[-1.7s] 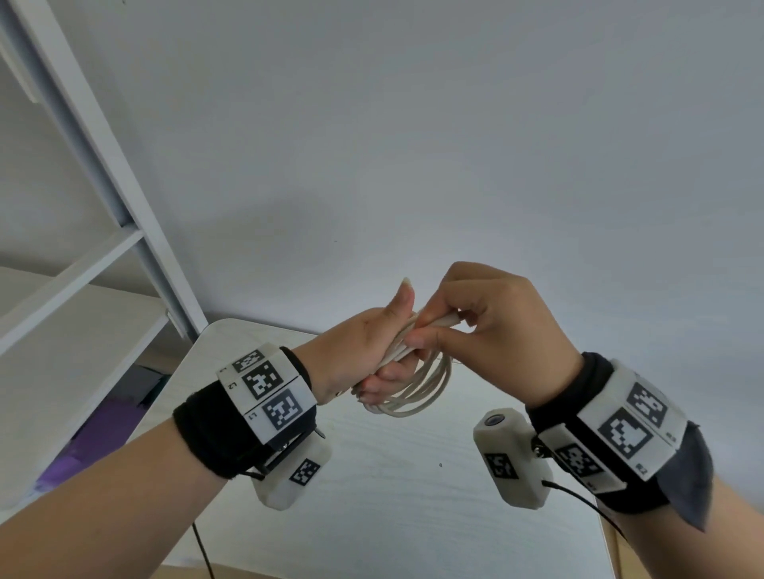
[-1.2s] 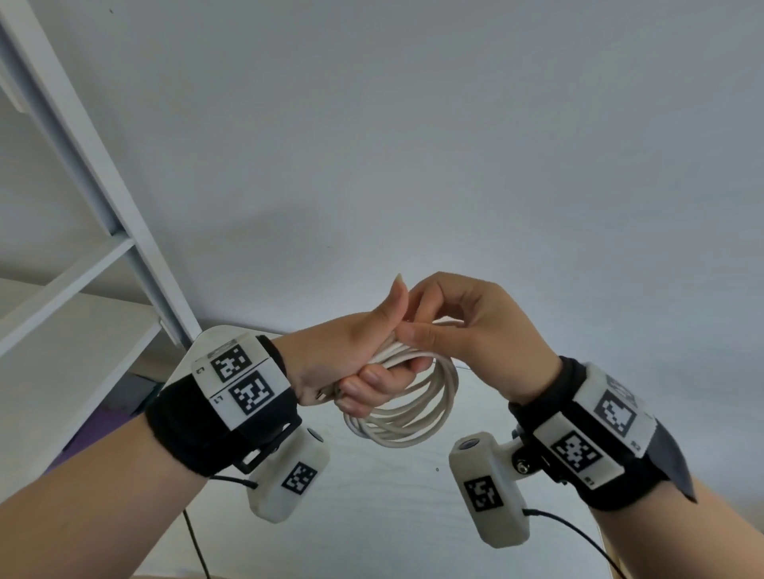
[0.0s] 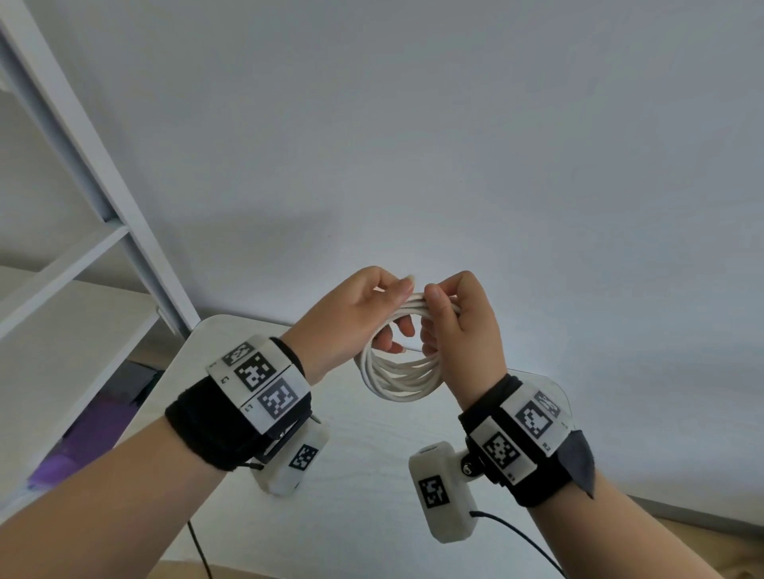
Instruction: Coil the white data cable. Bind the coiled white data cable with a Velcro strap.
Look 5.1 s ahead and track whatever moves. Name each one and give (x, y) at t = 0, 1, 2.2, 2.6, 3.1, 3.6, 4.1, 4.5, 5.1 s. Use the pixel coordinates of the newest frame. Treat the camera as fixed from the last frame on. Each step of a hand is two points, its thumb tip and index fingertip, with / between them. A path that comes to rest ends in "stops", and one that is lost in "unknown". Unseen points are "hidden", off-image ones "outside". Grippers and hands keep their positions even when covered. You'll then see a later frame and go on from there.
white data cable: (403, 350) (274, 400) (205, 491) (221, 478) (228, 480) (248, 447) (324, 428) (361, 430) (368, 406)
black Velcro strap: hidden (265, 461) (284, 478) (297, 476) (306, 474) (306, 377) (376, 312) (414, 316) (421, 323)
left hand: (420, 274)/(411, 301) (269, 338)/(276, 369) (201, 433)/(221, 436) (221, 419)/(239, 425) (230, 420)/(248, 426) (252, 385)/(275, 393) (345, 359)/(375, 365) (394, 353)/(417, 365) (381, 333)/(407, 318)
right hand: (427, 285)/(434, 304) (284, 339)/(289, 353) (293, 459)/(293, 457) (322, 441)/(308, 443) (314, 449)/(315, 450) (328, 365)/(333, 364) (391, 345)/(387, 334) (430, 342)/(427, 320) (415, 364)/(418, 334)

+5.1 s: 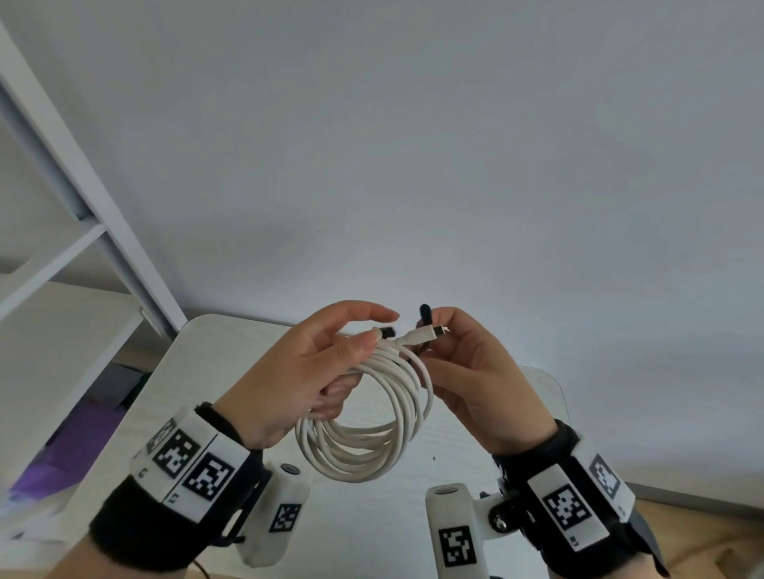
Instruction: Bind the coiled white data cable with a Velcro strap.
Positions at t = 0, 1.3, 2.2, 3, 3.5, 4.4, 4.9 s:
white data cable: (364, 413) (394, 428) (391, 432) (385, 431) (388, 433) (384, 435) (387, 425)
black Velcro strap: (418, 325) (445, 349) (453, 317) (419, 343) (433, 342) (443, 349) (447, 343)
left hand: (376, 336)/(403, 319) (425, 372)/(402, 386) (421, 374)/(401, 384) (410, 367)/(432, 330) (408, 372)/(422, 363) (415, 384)/(422, 376) (419, 376)/(425, 373)
right hand: (412, 366)/(415, 335) (419, 366)/(417, 376) (447, 335)/(458, 324) (429, 360)/(420, 350) (442, 323)/(415, 349) (459, 330)/(471, 317) (428, 357)/(442, 303)

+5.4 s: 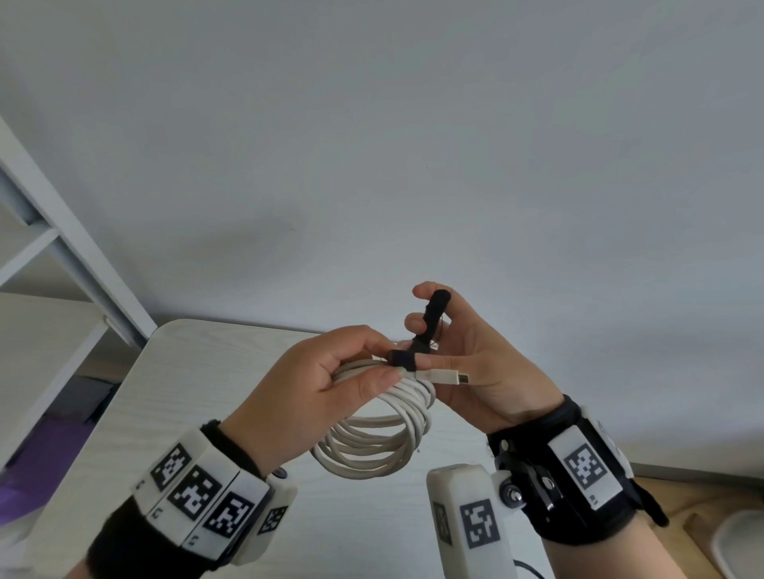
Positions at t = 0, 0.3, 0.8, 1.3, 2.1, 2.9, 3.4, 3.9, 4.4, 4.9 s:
white data cable: (372, 421) (380, 438) (378, 444) (365, 448) (357, 421) (369, 409) (373, 418) (371, 426) (380, 432) (381, 426)
black Velcro strap: (424, 337) (436, 333) (422, 354) (404, 361) (387, 334) (387, 333) (389, 341) (395, 358) (398, 372) (399, 360)
left hand: (399, 371)/(407, 364) (412, 388)/(416, 346) (414, 384)/(416, 347) (418, 372)/(396, 363) (382, 355)/(403, 352) (384, 322)/(400, 329) (384, 330)/(402, 345) (384, 340)/(406, 350) (397, 360)/(412, 367) (409, 366)/(399, 351)
right hand: (412, 366)/(410, 290) (421, 364)/(424, 288) (405, 390)/(393, 312) (400, 373)/(383, 319) (433, 302)/(424, 283) (377, 371)/(383, 357) (385, 381)/(388, 362) (393, 366)/(397, 366) (404, 342)/(395, 347) (398, 343)/(408, 353)

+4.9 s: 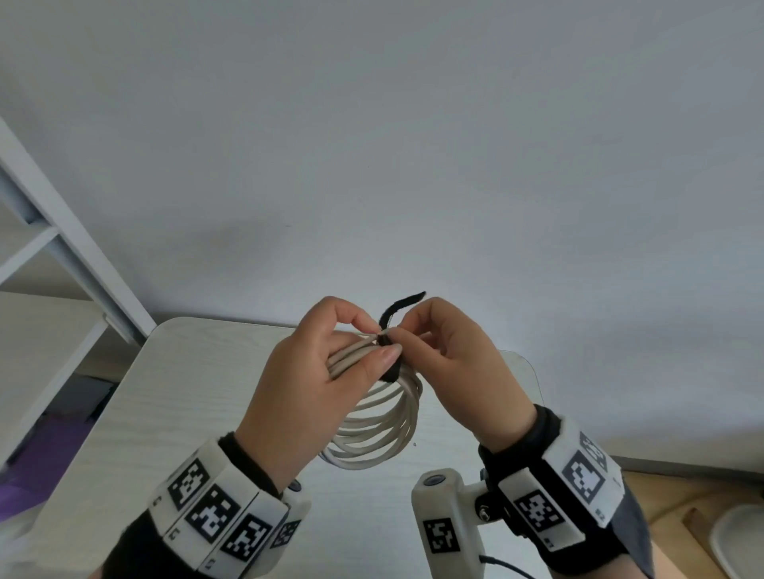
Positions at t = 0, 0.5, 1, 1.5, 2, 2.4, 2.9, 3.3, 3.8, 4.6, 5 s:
white data cable: (370, 408) (370, 414) (372, 416) (377, 413) (383, 420) (372, 437) (374, 440) (370, 441) (370, 405) (363, 406) (364, 411)
black Velcro strap: (389, 346) (395, 354) (394, 355) (403, 335) (409, 340) (403, 349) (401, 350) (388, 361) (379, 342) (375, 348) (377, 353)
left hand: (397, 350)/(389, 336) (401, 366)/(407, 350) (396, 350)/(391, 361) (401, 341)/(399, 337) (411, 356)/(400, 359) (406, 368)/(389, 378) (396, 360)/(380, 375) (378, 359)/(370, 373) (367, 320)/(363, 334) (364, 321)/(360, 335) (373, 327)/(367, 343)
right hand: (388, 331)/(398, 340) (381, 342)/(370, 331) (400, 324)/(399, 349) (404, 310)/(408, 344) (403, 312)/(421, 351) (400, 316)/(419, 348) (398, 312)/(415, 338) (386, 332)/(386, 335) (385, 348)/(381, 354) (376, 370)/(368, 363) (377, 361)/(376, 357)

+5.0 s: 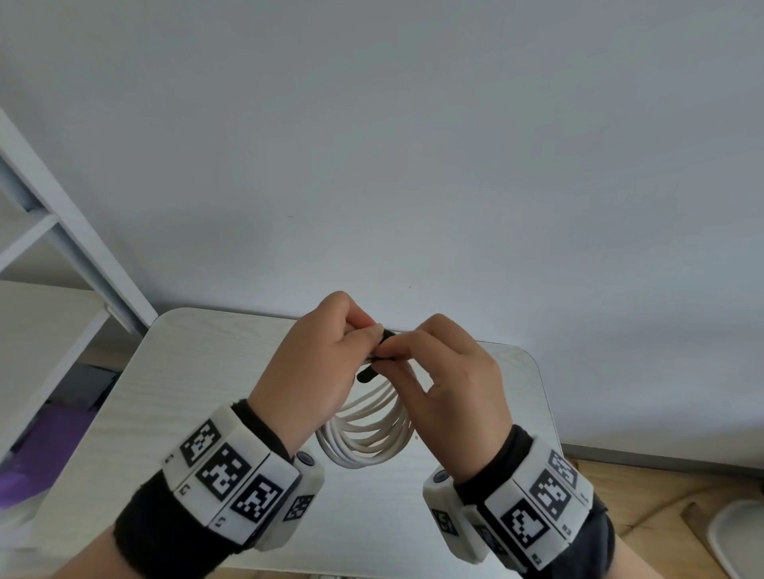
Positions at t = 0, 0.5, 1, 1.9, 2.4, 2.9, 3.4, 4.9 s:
white data cable: (366, 406) (368, 407) (387, 376) (396, 377) (389, 378) (384, 387) (377, 413) (367, 446)
black Velcro strap: (381, 347) (383, 350) (392, 318) (396, 322) (393, 323) (390, 332) (386, 366) (373, 419)
left hand: (377, 320)/(371, 336) (378, 315)/(367, 332) (375, 295)/(370, 313) (384, 306)/(403, 311) (376, 309)/(388, 300) (378, 318)/(390, 317) (384, 362)/(384, 361) (375, 419)/(372, 404)
right hand: (381, 355)/(379, 352) (372, 359)/(386, 338) (374, 332)/(435, 280) (387, 327)/(405, 326) (381, 330)/(404, 325) (382, 349)/(390, 320) (377, 376)/(384, 364) (374, 428)/(376, 404)

